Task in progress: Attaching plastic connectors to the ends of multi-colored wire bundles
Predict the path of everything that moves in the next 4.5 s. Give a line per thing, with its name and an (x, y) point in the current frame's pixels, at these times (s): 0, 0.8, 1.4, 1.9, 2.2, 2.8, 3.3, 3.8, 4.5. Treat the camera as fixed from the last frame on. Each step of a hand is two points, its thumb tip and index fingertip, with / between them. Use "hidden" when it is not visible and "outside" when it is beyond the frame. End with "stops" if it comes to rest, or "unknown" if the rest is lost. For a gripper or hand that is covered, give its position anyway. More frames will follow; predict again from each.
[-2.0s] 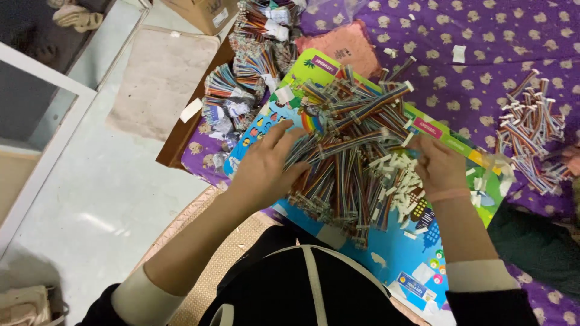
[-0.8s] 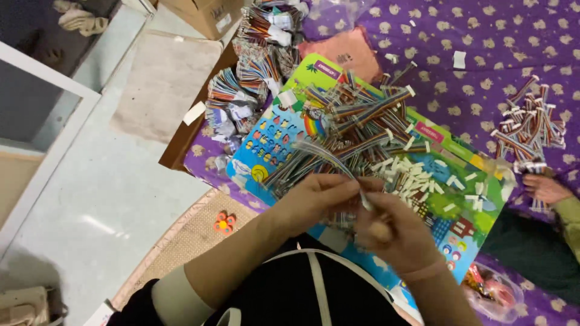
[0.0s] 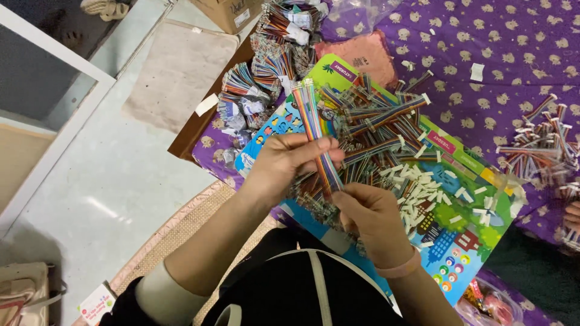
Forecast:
multi-colored wire bundle: (317, 140) (306, 200) (292, 186) (286, 208) (285, 208) (285, 207) (283, 208) (280, 206) (279, 202)
white plastic connector: hidden hidden (352, 172) (343, 191) (343, 188) (332, 192) (334, 199) stops
left hand: (329, 143)/(338, 145) (343, 169)/(342, 176) (320, 155)/(325, 159) (323, 196)/(329, 197) (318, 196)/(324, 198) (321, 194)/(327, 196) (325, 200)/(331, 202) (323, 199)/(325, 206) (321, 196)/(324, 204)
right hand: (337, 193)/(326, 200) (341, 147)/(336, 150) (354, 154)/(340, 144) (346, 173)/(330, 167) (346, 180)/(334, 169) (343, 189)/(331, 179) (339, 196)/(331, 194) (348, 191)/(336, 185) (346, 196)/(334, 189)

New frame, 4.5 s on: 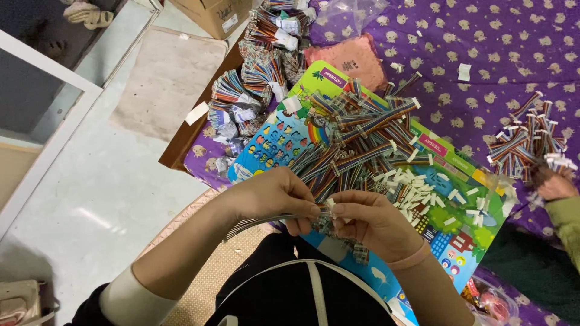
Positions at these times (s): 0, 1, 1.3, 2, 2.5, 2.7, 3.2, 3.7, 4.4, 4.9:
multi-colored wire bundle: (274, 217) (276, 216) (274, 219) (273, 221) (274, 219) (273, 219) (272, 221) (269, 229) (277, 228) (276, 227)
white plastic connector: (331, 206) (332, 207) (332, 209) (331, 213) (333, 213) (332, 211) (327, 215) (324, 217) (324, 222) (323, 216)
left hand: (315, 211)/(319, 218) (320, 214)/(321, 221) (319, 215)/(321, 221) (318, 218)/(321, 223) (319, 219)/(322, 223) (319, 214)/(321, 221) (313, 217)/(317, 223) (322, 222)/(309, 235) (319, 226)/(313, 242) (319, 220)/(318, 233)
right hand: (340, 207)/(328, 200) (341, 208)/(329, 200) (341, 210)/(328, 203) (339, 211)/(328, 204) (341, 214)/(331, 205) (341, 210)/(330, 202) (334, 217)/(325, 208) (324, 218)/(320, 215) (327, 225)/(319, 223) (324, 220)/(319, 214)

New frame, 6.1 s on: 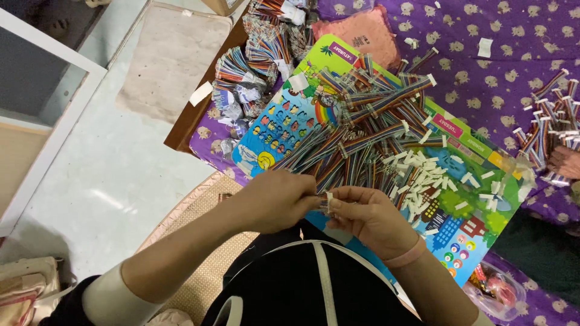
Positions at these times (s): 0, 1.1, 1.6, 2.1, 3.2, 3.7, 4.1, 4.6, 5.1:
multi-colored wire bundle: (276, 199) (295, 197) (308, 190) (383, 136) (369, 124) stops
white plastic connector: (329, 200) (330, 195) (340, 186) (416, 122) (405, 118) stops
multi-colored wire bundle: hidden hidden hidden hidden (316, 176) (309, 208) (300, 211) (283, 202) (289, 215)
white plastic connector: hidden hidden hidden hidden hidden hidden hidden (341, 167) (339, 188)
left hand: (319, 200)/(310, 203) (321, 205)/(314, 214) (329, 198)/(325, 211) (359, 151)/(367, 134) (314, 128)/(323, 128) (350, 182)/(346, 189) (346, 178)/(344, 183) (318, 177)/(319, 182) (333, 201)/(337, 204)
right hand: (333, 204)/(324, 199) (333, 197)/(326, 191) (339, 190)/(336, 184) (348, 208)/(357, 220) (322, 223)/(317, 235) (338, 151)/(331, 169) (340, 154)/(334, 160) (346, 174)/(328, 165) (348, 186)/(332, 180)

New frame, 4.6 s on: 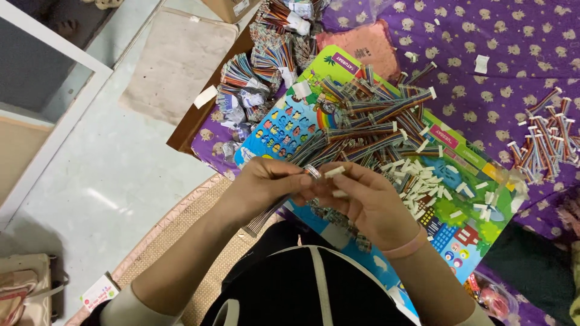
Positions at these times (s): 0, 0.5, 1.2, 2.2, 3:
multi-colored wire bundle: (276, 203) (283, 216) (272, 208) (273, 208) (276, 206)
white plastic connector: (334, 172) (331, 192) (332, 197) (330, 197) (327, 195)
left hand: (311, 180)/(312, 185) (325, 203)/(328, 206) (317, 205)/(318, 209) (319, 208)/(316, 214) (315, 202)/(317, 216)
right hand: (338, 178)/(322, 169) (340, 190)/(326, 184) (341, 196)/(328, 191) (337, 199)/(328, 196) (329, 196)/(325, 195)

